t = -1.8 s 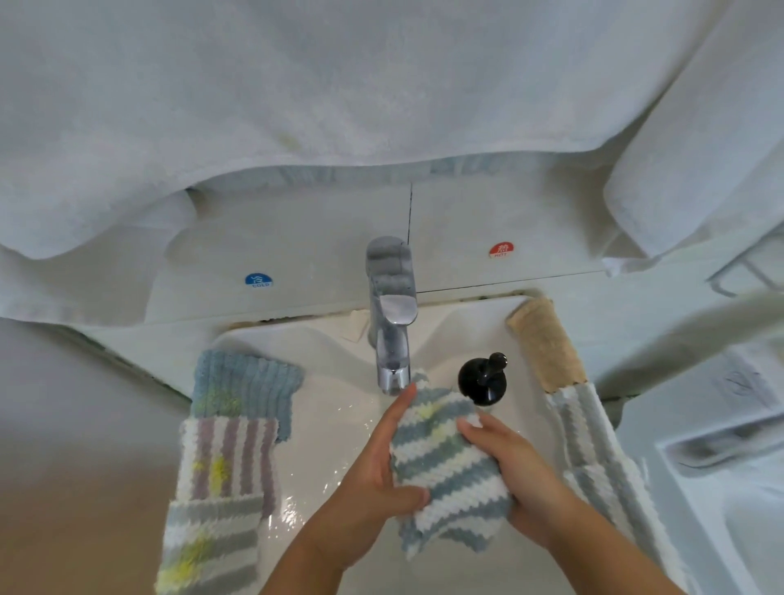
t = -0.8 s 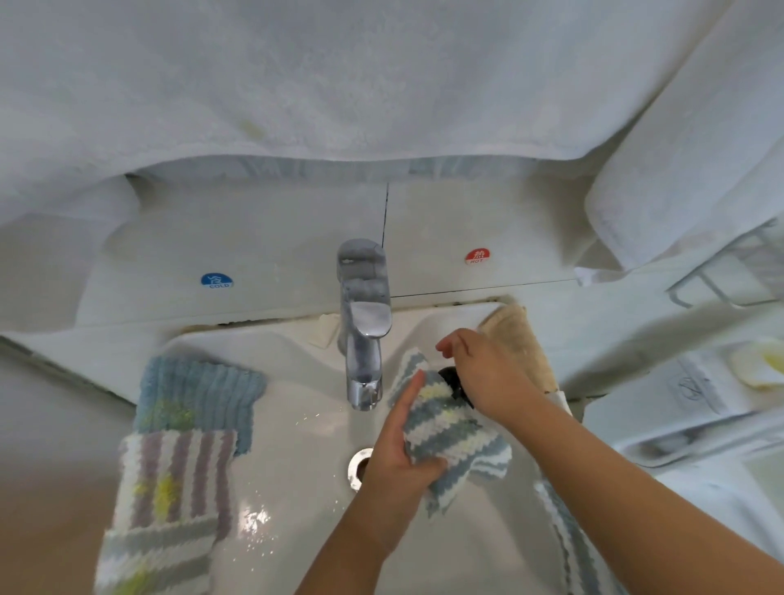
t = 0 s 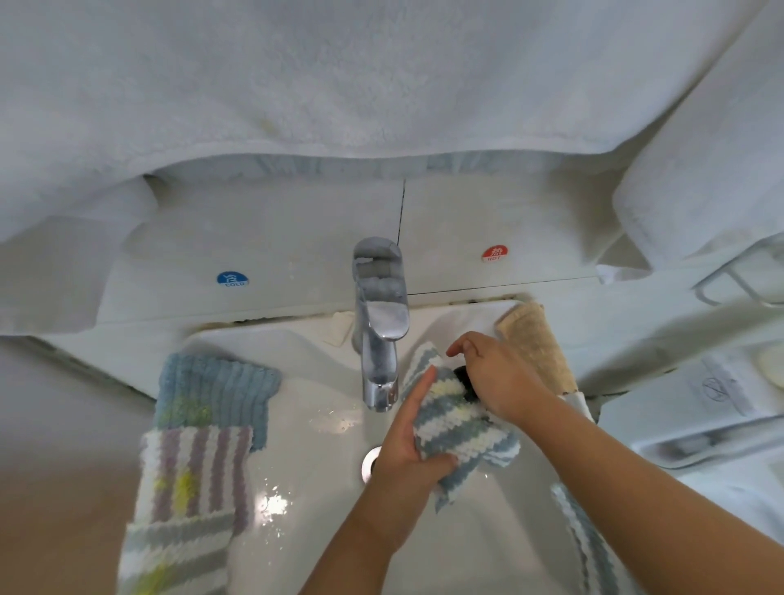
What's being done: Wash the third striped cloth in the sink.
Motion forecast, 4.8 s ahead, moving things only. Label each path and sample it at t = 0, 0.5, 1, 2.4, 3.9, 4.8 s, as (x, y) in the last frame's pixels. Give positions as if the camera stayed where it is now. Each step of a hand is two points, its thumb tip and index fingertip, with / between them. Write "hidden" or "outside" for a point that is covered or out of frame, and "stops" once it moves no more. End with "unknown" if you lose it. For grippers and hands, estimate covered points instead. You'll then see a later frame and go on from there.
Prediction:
blue-grey and white striped cloth: (454, 424) (442, 438) (403, 473) (377, 492) (391, 466) (382, 465)
left hand: (462, 464)/(447, 374) (447, 478)/(430, 387) (351, 476)/(349, 442) (343, 424)/(374, 458) (369, 415)/(391, 450) (350, 402)/(380, 433)
right hand: (470, 339)/(450, 349) (503, 442)/(442, 450) (436, 427)/(405, 433) (369, 417)/(368, 466) (386, 390)/(377, 428) (372, 395)/(367, 430)

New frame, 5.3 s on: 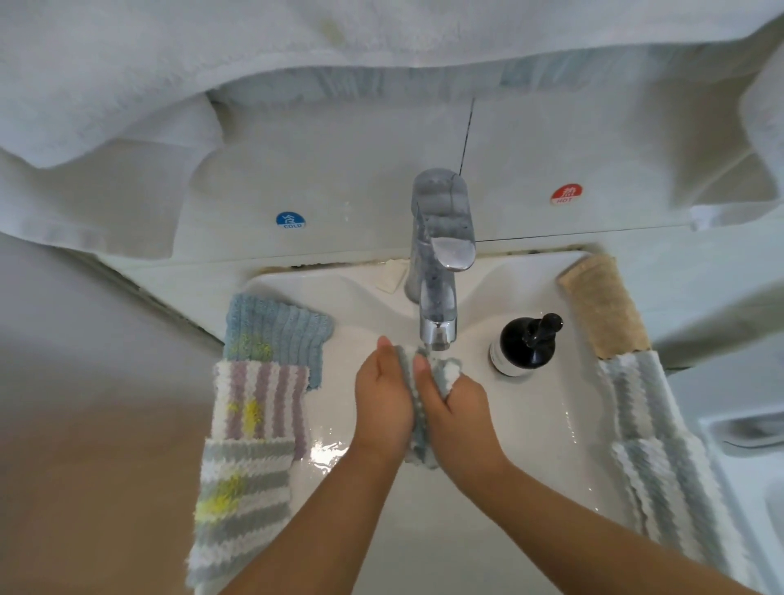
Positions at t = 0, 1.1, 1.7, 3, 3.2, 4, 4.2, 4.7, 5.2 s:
blue-grey and white striped cloth: (421, 405) (436, 408) (417, 395) (431, 407) (429, 419) (431, 421) (446, 406) (432, 418) (444, 420)
left hand: (387, 338)/(417, 369) (406, 349)/(436, 379) (408, 386)/(406, 362) (386, 345)/(404, 386) (405, 343)/(427, 381) (401, 330)/(416, 373) (423, 344)/(435, 383) (402, 330)/(422, 364) (414, 344)/(432, 383)
right hand: (416, 356)/(416, 388) (430, 344)/(429, 379) (458, 392)/(449, 366) (456, 341)/(452, 383) (424, 348)/(416, 386) (426, 341)/(424, 379) (439, 326)/(439, 365) (434, 351)/(440, 395) (431, 332)/(437, 372)

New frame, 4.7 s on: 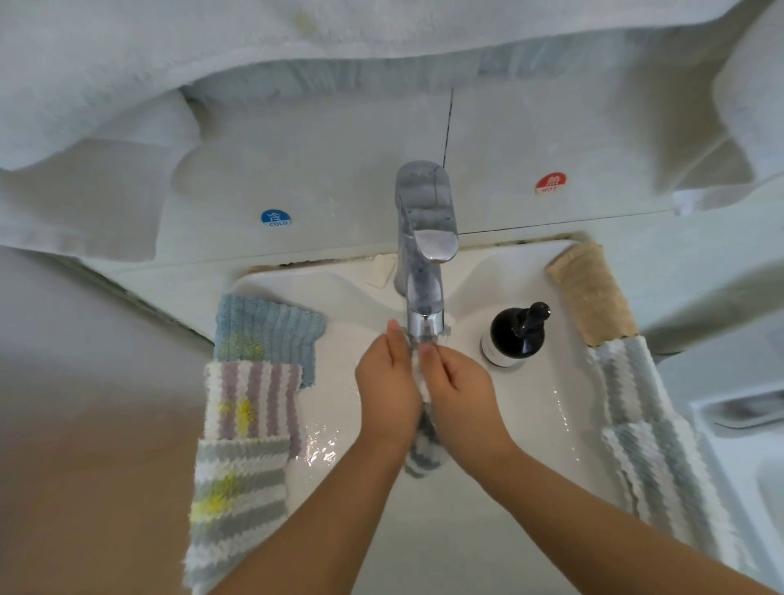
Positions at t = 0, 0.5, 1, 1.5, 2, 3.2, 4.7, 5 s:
blue-grey and white striped cloth: (424, 411) (435, 412) (431, 403) (419, 405) (441, 398) (407, 421) (430, 399) (428, 401)
left hand: (391, 325)/(412, 358) (403, 338)/(423, 376) (402, 330)/(421, 368) (384, 318)/(408, 356) (415, 338)/(434, 376) (411, 335)/(427, 367) stops
right hand: (423, 344)/(430, 388) (420, 326)/(427, 365) (425, 330)/(427, 368) (417, 340)/(423, 384) (431, 321)/(432, 359) (412, 339)/(383, 361) (415, 328)/(420, 361) (413, 331)/(417, 362)

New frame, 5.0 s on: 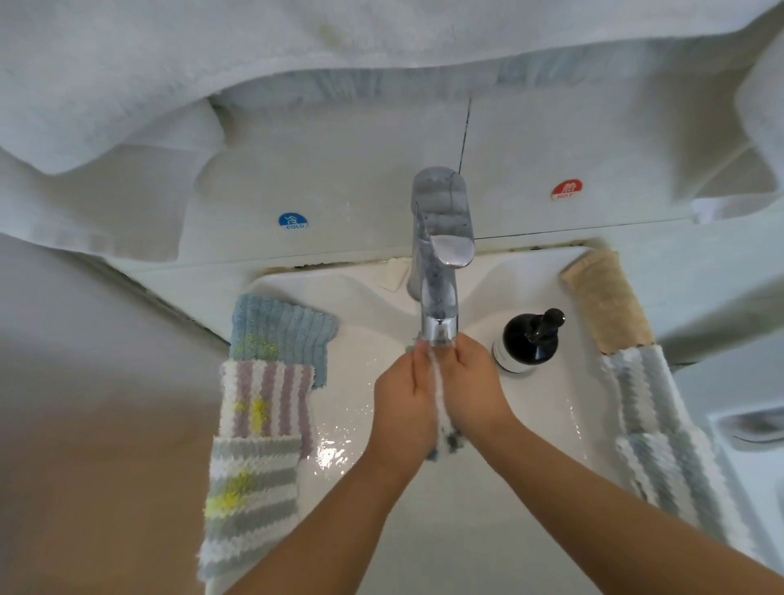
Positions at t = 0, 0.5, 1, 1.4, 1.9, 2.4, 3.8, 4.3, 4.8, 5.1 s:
blue-grey and white striped cloth: (441, 405) (434, 397) (429, 396) (428, 397) (435, 399) (447, 403) (433, 392) (425, 394) (435, 406) (440, 406)
left hand: (420, 342)/(442, 377) (412, 327)/(433, 364) (401, 321)/(423, 358) (405, 322)/(425, 359) (408, 331)/(433, 366) (424, 339)/(446, 374) (395, 355)/(417, 351) (380, 331)/(383, 379) (413, 330)/(430, 375) (407, 326)/(432, 370)
right hand: (427, 334)/(430, 366) (431, 339)/(428, 376) (422, 342)/(424, 385) (423, 341)/(422, 382) (428, 338)/(428, 377) (435, 330)/(437, 364) (447, 332)/(421, 340) (448, 334)/(455, 373) (430, 335)/(427, 370) (431, 330)/(436, 367)

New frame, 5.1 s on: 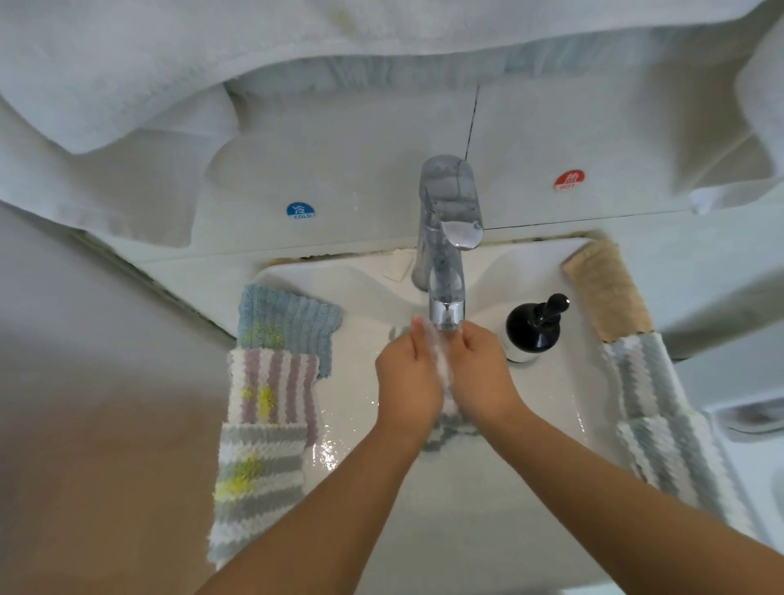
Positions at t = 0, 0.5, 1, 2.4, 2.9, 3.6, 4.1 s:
blue-grey and white striped cloth: (446, 390) (455, 379) (436, 384) (460, 386) (428, 370) (427, 382) (426, 375)
left hand: (412, 313)/(437, 356) (430, 313)/(448, 357) (399, 295)/(421, 338) (433, 320)/(451, 355) (414, 317)/(410, 350) (424, 358)/(392, 387) (393, 325)/(403, 340)
right hand: (436, 318)/(441, 353) (446, 304)/(443, 343) (435, 325)/(446, 365) (445, 304)/(449, 338) (450, 374)/(448, 383) (442, 323)/(442, 334) (459, 317)/(456, 352)

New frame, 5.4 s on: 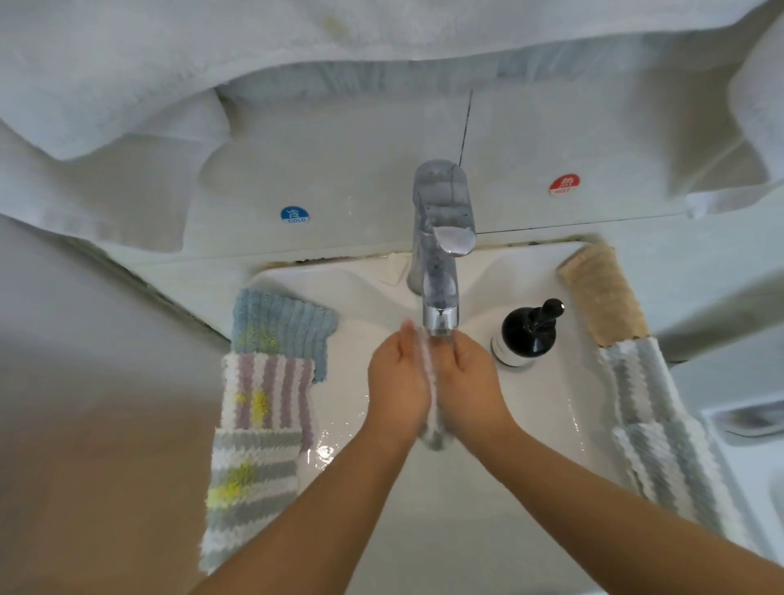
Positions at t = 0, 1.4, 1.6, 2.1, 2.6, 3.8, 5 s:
blue-grey and white striped cloth: (432, 390) (448, 403) (429, 393) (432, 398) (428, 391) (413, 393) (418, 387)
left hand: (408, 319)/(431, 355) (427, 347)/(449, 379) (398, 317)/(427, 355) (405, 328)/(433, 364) (397, 313)/(422, 348) (404, 396)/(411, 324) (383, 334)/(394, 351)
right hand: (430, 327)/(425, 362) (441, 322)/(443, 354) (429, 342)/(424, 380) (424, 335)/(424, 374) (465, 341)/(451, 376) (461, 219)/(448, 269) (449, 339)/(425, 349)

